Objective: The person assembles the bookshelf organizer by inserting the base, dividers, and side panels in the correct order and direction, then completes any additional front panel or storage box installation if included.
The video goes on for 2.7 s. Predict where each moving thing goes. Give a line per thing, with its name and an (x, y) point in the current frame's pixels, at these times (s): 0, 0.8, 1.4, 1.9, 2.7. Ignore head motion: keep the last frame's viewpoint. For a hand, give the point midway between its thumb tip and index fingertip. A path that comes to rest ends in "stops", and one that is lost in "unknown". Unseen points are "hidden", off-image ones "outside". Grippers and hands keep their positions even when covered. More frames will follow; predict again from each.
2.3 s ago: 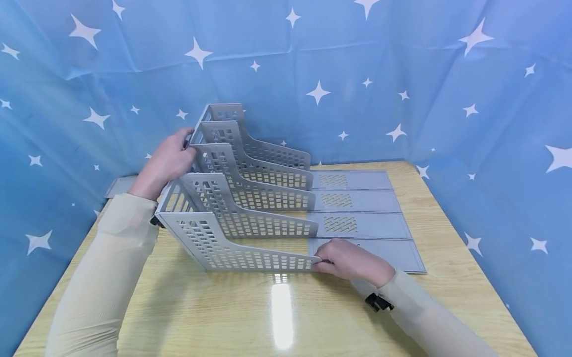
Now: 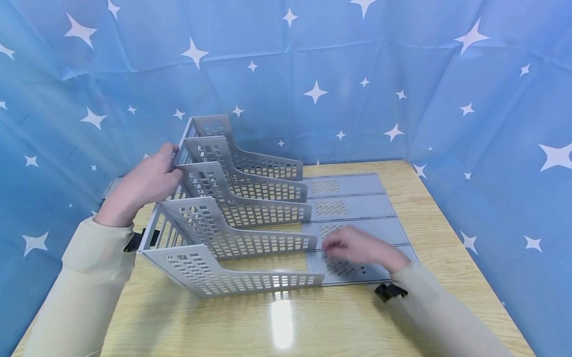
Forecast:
large gray back panel: (357, 223) (357, 223) (357, 223) (357, 223) (354, 235)
left hand: (186, 156) (191, 151) (191, 141) (192, 141) (190, 147)
right hand: (329, 244) (320, 223) (313, 200) (311, 199) (318, 187)

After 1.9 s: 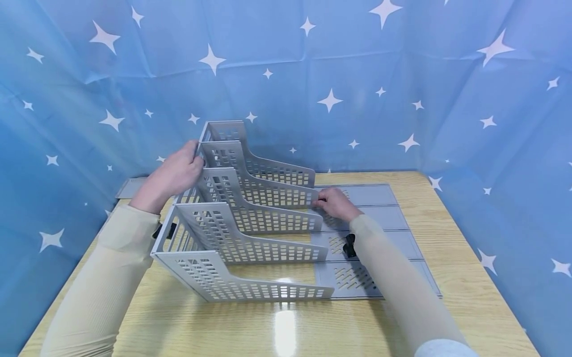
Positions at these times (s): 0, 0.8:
large gray back panel: (371, 236) (368, 248)
right hand: (322, 206) (329, 195)

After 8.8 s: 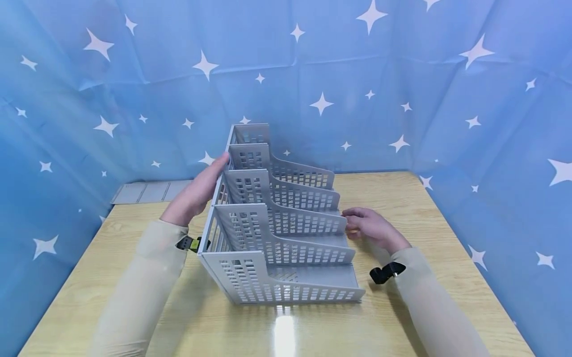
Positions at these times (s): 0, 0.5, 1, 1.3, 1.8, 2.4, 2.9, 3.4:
gray file organizer with lattice dividers: (268, 218) (256, 217) (252, 213) (263, 205) (291, 206) (296, 203) (296, 201) (293, 205)
large gray back panel: (295, 243) (294, 249) (306, 222) (319, 207) (348, 188) (334, 173) (318, 161) (305, 161)
left hand: (237, 158) (222, 166) (198, 181) (205, 202) (227, 226) (225, 216) (231, 157) (238, 109)
right hand: (352, 215) (355, 232) (366, 213) (381, 190) (386, 180) (391, 158) (388, 130) (375, 123)

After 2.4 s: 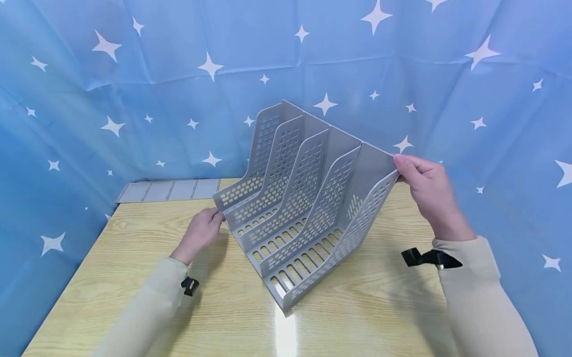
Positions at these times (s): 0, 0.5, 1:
large gray back panel: (338, 174) (322, 162) (309, 161)
left hand: (229, 216) (236, 157) (243, 109)
right hand: (395, 159) (392, 131) (379, 124)

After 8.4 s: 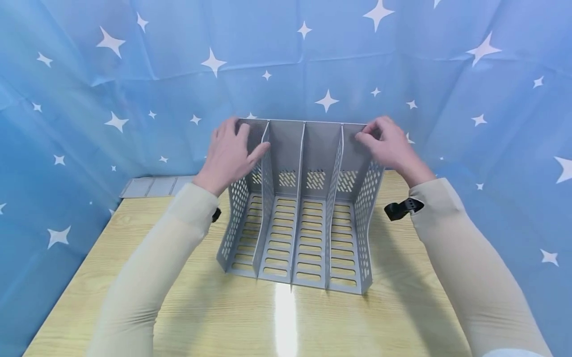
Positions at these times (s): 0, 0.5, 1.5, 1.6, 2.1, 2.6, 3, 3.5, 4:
gray file organizer with lattice dividers: (299, 206) (298, 207) (309, 199) (311, 199) (323, 200) stops
large gray back panel: (304, 161) (303, 161) (327, 158) (331, 159) (351, 166) (366, 177) (366, 181) stops
narrow gray front panel: (166, 186) (166, 186) (166, 186) (166, 186) (166, 186) (166, 186) (166, 186) (166, 186) (176, 177)
left hand: (263, 134) (240, 188) (238, 212) (237, 209) (262, 215) (261, 199) (253, 195) (232, 195) (230, 199)
right hand: (370, 133) (384, 127) (413, 145) (418, 149) (439, 161) (429, 169) (408, 177) (385, 144) (377, 148)

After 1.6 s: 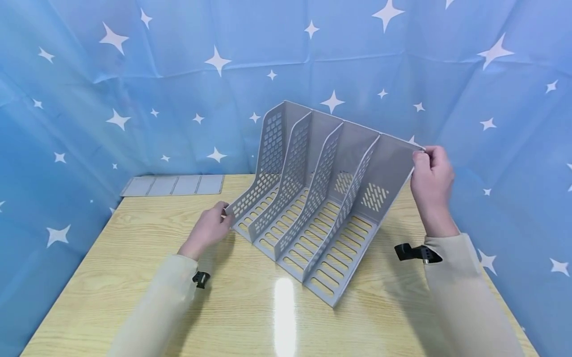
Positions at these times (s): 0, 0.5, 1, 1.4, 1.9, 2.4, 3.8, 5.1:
gray file organizer with lattice dividers: (315, 201) (327, 203) stops
large gray back panel: (336, 162) (357, 169) (372, 180) (373, 185) stops
narrow gray front panel: (173, 185) (173, 185) (173, 185) (173, 185) (173, 185) (179, 180) (202, 203) (242, 211)
left hand: (240, 210) (265, 217) (264, 201) (256, 196) (234, 196) (232, 199) (224, 216) (238, 215)
right hand: (427, 153) (449, 165) (439, 174) (417, 182) (394, 148) (385, 152) (386, 152) (390, 161)

